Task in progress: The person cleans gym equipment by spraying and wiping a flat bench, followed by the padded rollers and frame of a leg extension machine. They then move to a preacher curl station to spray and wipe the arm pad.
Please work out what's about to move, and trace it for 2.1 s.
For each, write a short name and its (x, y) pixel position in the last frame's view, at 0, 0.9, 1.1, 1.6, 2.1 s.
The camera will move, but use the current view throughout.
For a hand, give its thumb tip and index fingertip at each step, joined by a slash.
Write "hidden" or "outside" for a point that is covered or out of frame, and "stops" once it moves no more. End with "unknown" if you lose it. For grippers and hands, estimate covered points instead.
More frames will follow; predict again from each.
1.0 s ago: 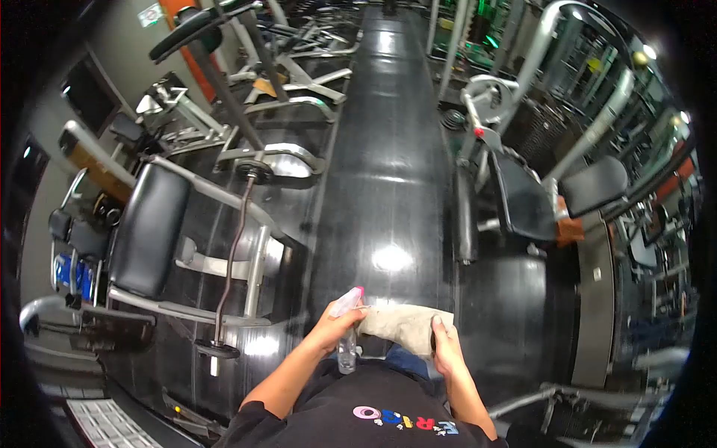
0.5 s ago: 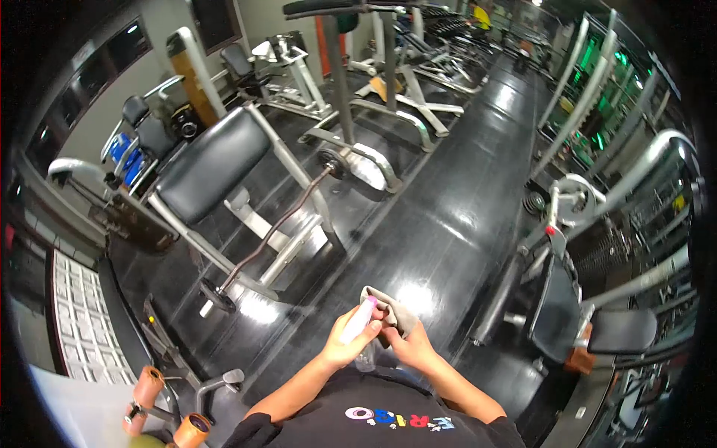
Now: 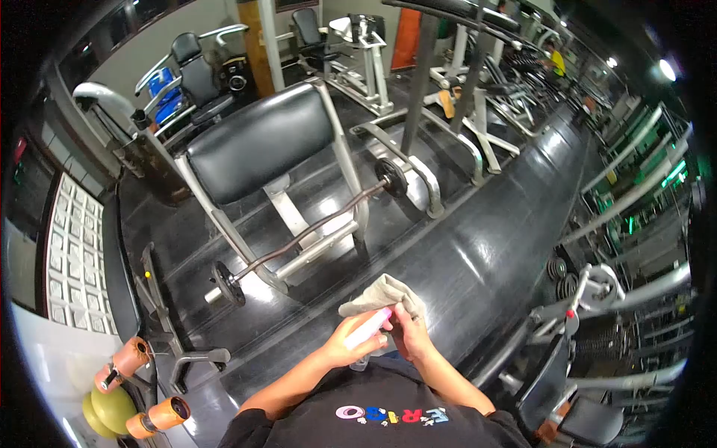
clear spray bottle with pink nozzle: (364, 338) (339, 215) (297, 205) (205, 174) (209, 170)
beige cleaning cloth: (383, 296) (366, 197) (332, 185) (313, 170) (303, 155)
left hand: (384, 338)/(391, 318) (350, 207)/(342, 204) (300, 188)/(299, 190) (202, 156)/(206, 163) (201, 154)/(201, 156)
right hand: (392, 311)/(383, 300) (368, 205)/(353, 203) (335, 192)/(322, 186) (316, 166)/(316, 162) (305, 150)/(302, 150)

